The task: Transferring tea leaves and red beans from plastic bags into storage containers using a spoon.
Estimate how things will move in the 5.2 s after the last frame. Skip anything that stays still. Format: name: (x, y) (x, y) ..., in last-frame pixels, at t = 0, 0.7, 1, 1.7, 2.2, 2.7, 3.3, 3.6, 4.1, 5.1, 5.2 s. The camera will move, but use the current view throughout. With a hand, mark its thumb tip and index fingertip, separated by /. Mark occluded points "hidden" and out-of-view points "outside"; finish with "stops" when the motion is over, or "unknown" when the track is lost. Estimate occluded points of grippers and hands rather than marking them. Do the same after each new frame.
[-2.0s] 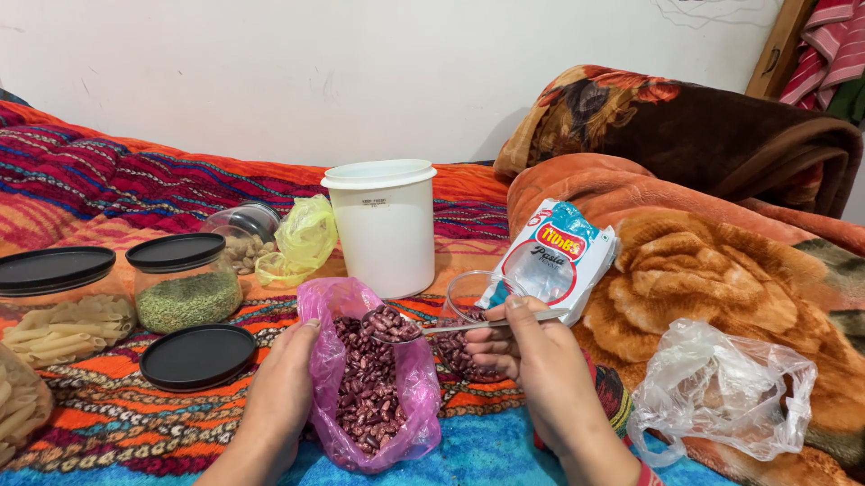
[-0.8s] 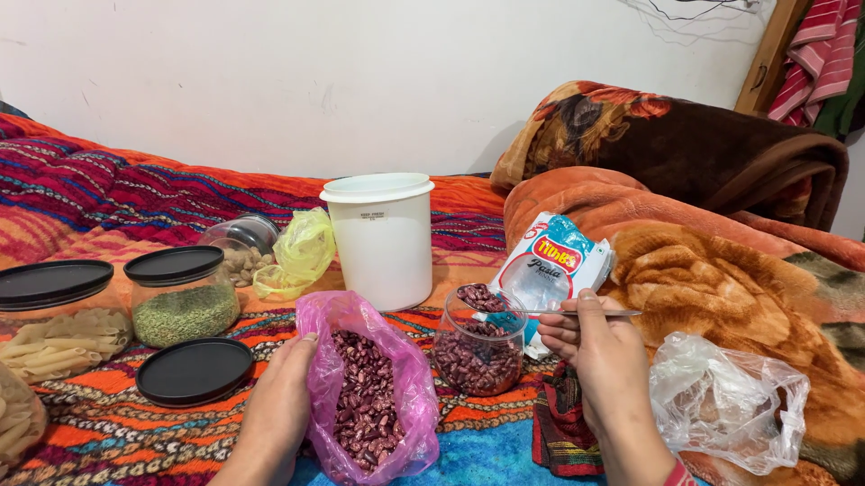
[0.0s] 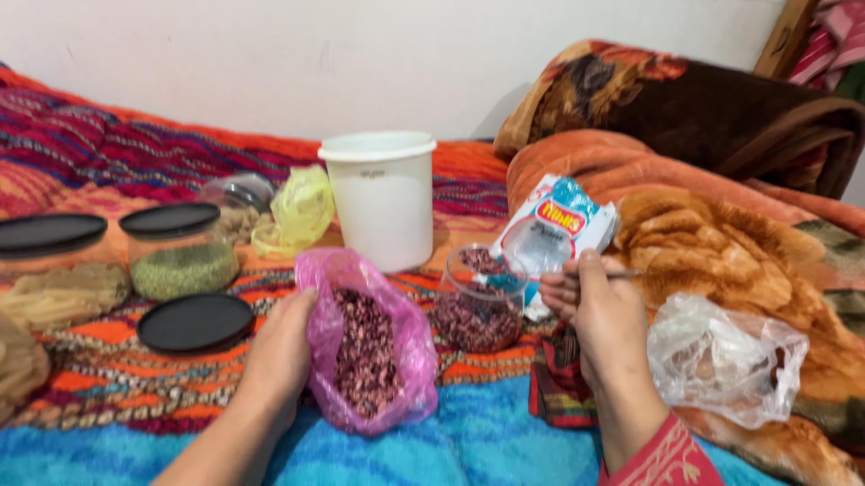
metal spoon: (541, 277) (530, 258) (508, 283) (420, 337) (444, 305) (522, 271) (522, 274) (419, 337) (410, 333) (491, 282) (511, 276)
left hand: (309, 290)/(326, 293) (314, 282)/(308, 285) (308, 292)/(323, 294) (308, 293)/(321, 296) (310, 291)/(311, 293) (311, 291)/(309, 292) (314, 291)/(315, 291) (311, 292)/(316, 291) (305, 293)/(310, 285) (291, 283)/(313, 292) (292, 282)/(315, 289)
right hand: (589, 250)/(562, 268) (556, 249)/(543, 251) (560, 266)/(538, 272) (435, 316)/(438, 333) (491, 288)/(478, 301) (571, 264)/(555, 271) (583, 254)/(549, 272) (423, 336)/(436, 347) (429, 323)/(423, 336) (550, 270)/(523, 277) (568, 266)/(544, 272)

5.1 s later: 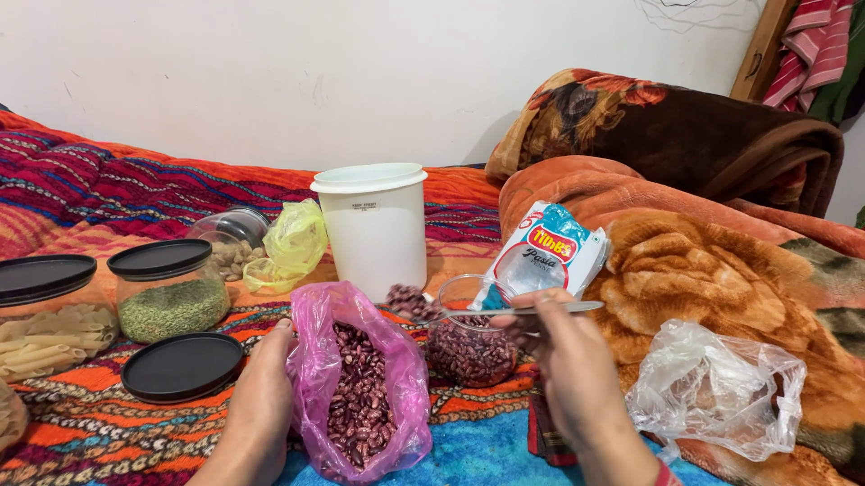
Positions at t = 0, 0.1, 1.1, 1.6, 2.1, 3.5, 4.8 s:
metal spoon: (487, 312) (506, 305) (427, 394) (392, 391) (403, 361) (489, 339) (400, 377)
right hand: (544, 298)/(519, 306) (563, 293)/(539, 300) (455, 357)/(463, 390) (392, 407)/(393, 392) (415, 374)/(406, 358) (531, 311)/(501, 336) (403, 377)/(397, 373)

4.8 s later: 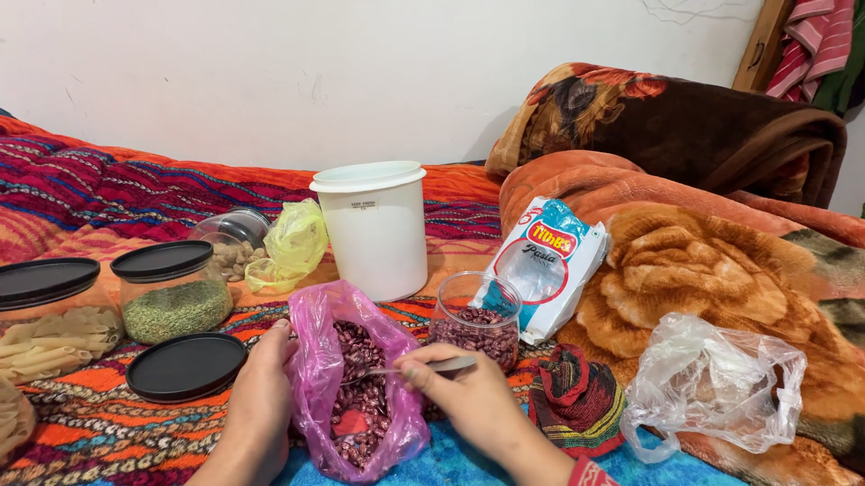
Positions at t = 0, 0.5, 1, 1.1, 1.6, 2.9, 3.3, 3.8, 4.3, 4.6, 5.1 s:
metal spoon: (401, 370) (427, 342) (493, 304) (517, 299) (524, 297) (412, 376) (440, 344) (495, 307) (535, 300) (532, 304) (532, 308)
left hand: (286, 320)/(309, 323) (266, 324)/(276, 334) (269, 324)/(286, 333) (269, 324)/(285, 333) (286, 323)/(313, 326) (287, 329)/(317, 338) (271, 326)/(294, 334) (270, 325)/(295, 331) (278, 325)/(311, 332) (375, 334)/(373, 330) (436, 419)/(429, 406)
right hand: (405, 369)/(399, 366) (447, 336)/(432, 338) (519, 294)/(496, 300) (545, 283)/(515, 295) (556, 283)/(521, 287) (431, 352)/(415, 369) (472, 320)/(448, 335) (532, 294)/(505, 303) (582, 278)/(546, 294) (574, 279)/(540, 297) (573, 286)/(539, 301)

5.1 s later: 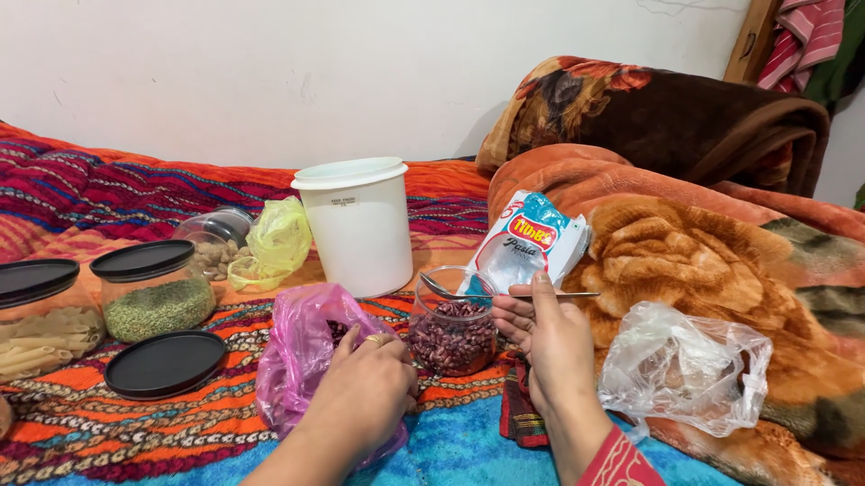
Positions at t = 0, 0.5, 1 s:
left hand: (414, 407)/(407, 396) (413, 301)/(404, 308) (423, 291)/(414, 274)

